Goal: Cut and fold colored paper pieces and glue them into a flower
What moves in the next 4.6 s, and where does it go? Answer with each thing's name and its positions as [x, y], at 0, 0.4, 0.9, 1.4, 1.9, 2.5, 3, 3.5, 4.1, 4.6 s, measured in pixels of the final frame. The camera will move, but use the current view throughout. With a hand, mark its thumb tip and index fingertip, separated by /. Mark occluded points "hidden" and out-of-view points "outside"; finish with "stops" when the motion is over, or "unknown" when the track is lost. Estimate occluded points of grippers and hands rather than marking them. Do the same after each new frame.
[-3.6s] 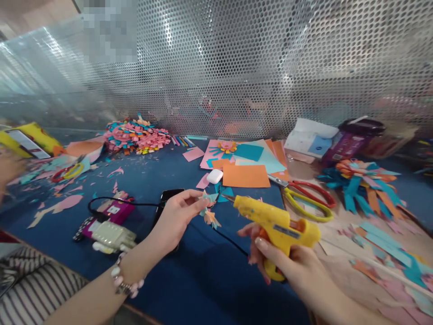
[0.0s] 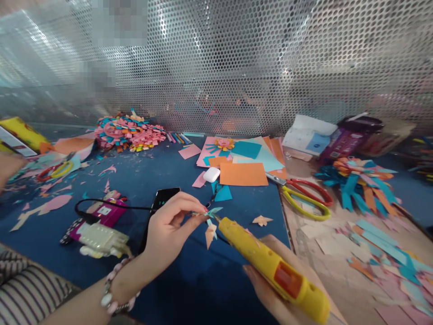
yellow hot glue gun: [271, 266] [261, 249] [180, 154] [163, 167] stops
teal and peach paper flower ring: [211, 227] [211, 222] [212, 244] [205, 234] [218, 246] [200, 224] [217, 225] [220, 230] [220, 231] [221, 233]
small folded peach paper petal: [262, 220] [262, 220] [262, 220] [262, 220] [264, 223] [216, 227] [230, 212] [228, 216] [227, 217] [230, 220]
left hand: [203, 215]/[204, 215] [202, 209]/[202, 209] [205, 225]/[205, 224] [203, 216]/[199, 215] [221, 229]/[214, 226] [205, 205]/[205, 205] [215, 210]/[211, 209] [218, 216]/[215, 213] [219, 218]/[217, 215] [219, 221]/[218, 219]
right hand: [245, 263]/[253, 262] [251, 249]/[254, 245] [172, 153]/[179, 163] unknown

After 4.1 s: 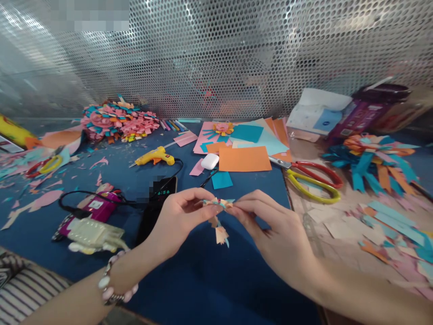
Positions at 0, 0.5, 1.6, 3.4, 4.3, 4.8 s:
teal and peach paper flower ring: [220, 221] [222, 224] [224, 240] [227, 284] [234, 268] [226, 270]
small folded peach paper petal: [227, 206] [231, 209] [232, 227] hidden hidden hidden
left hand: [219, 206]/[217, 204] [219, 209]/[217, 208] [218, 225]/[220, 224] [230, 286]/[238, 279] unknown
right hand: [235, 209]/[231, 215] [232, 215]/[228, 210] [236, 229]/[233, 228] [241, 299]/[237, 296] [243, 281]/[239, 278] [240, 311]/[239, 304]

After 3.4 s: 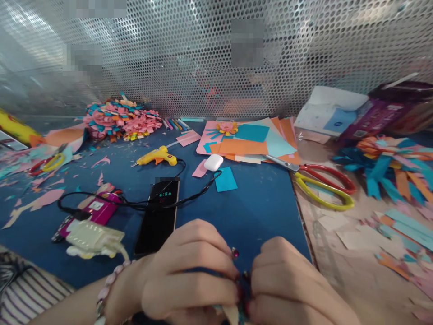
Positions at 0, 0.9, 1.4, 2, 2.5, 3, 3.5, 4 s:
teal and peach paper flower ring: [233, 309] [241, 290] [231, 289] [235, 267] [226, 237] [224, 238] [231, 240] [226, 234]
small folded peach paper petal: hidden hidden hidden [244, 255] [231, 223] [230, 225] [236, 225] [232, 223]
right hand: outside/[245, 323] [252, 306]/[247, 304] outside [240, 269]/[232, 248] [244, 226]/[234, 213] [241, 221]/[237, 227] [240, 212]/[240, 226] [242, 217]/[234, 222]

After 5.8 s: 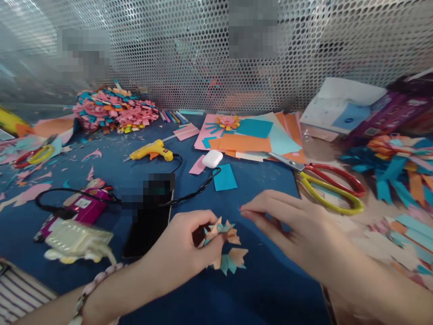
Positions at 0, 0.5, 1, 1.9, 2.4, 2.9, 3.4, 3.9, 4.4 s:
yellow hot glue gun: [152, 150] [152, 150] [152, 150] [152, 150] [152, 150] [147, 146] [189, 101] [301, 174] [303, 212]
teal and peach paper flower ring: [226, 246] [223, 241] [228, 228] [231, 232] [220, 295] [218, 307] [205, 260] [208, 221] [210, 206]
small folded peach paper petal: [233, 237] [232, 231] [238, 220] [236, 241] [234, 260] [232, 274] [211, 231] [214, 203] [211, 189]
left hand: [225, 235]/[217, 247] [226, 229]/[219, 238] [227, 218]/[227, 219] [229, 220]/[226, 222] [232, 273]/[221, 256] [226, 284]/[218, 264] [204, 240]/[202, 232] [208, 205]/[208, 210] [206, 197]/[207, 195]
right hand: [253, 210]/[244, 214] [316, 193]/[301, 205] unknown

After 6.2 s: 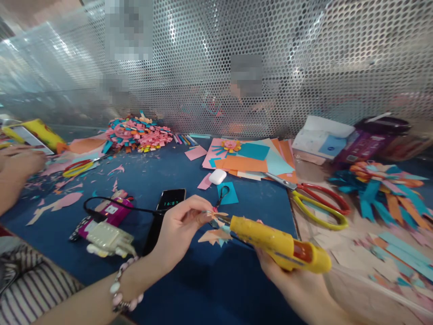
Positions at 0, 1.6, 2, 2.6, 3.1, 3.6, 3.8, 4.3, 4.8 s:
yellow hot glue gun: hidden [201, 156] [165, 166] stops
teal and peach paper flower ring: [218, 229] [218, 247] [206, 210] [217, 219] [222, 221] [222, 222] stops
small folded peach paper petal: [223, 218] [227, 228] [209, 197] [222, 207] [226, 209] [228, 210] [227, 210] [227, 213] [227, 214]
left hand: [212, 213]/[212, 215] [217, 225]/[212, 225] [204, 199]/[201, 200] [216, 211]/[213, 207] [216, 211]/[215, 208] [218, 212]/[217, 209] [219, 212]/[218, 208] [219, 214]/[220, 213] [221, 215]/[221, 214]

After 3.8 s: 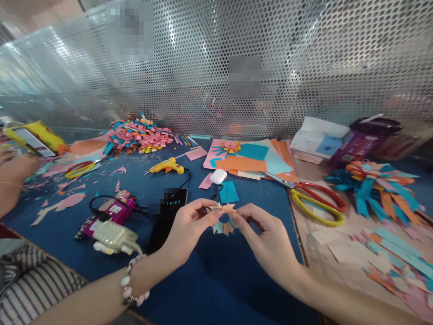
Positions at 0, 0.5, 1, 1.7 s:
teal and peach paper flower ring: [224, 218] [223, 221] [223, 221] [226, 227]
small folded peach paper petal: [229, 208] [229, 210] [229, 211] [232, 217]
left hand: [222, 210]/[220, 206] [222, 211]/[222, 210] [223, 212]/[223, 211] [227, 218]/[226, 218]

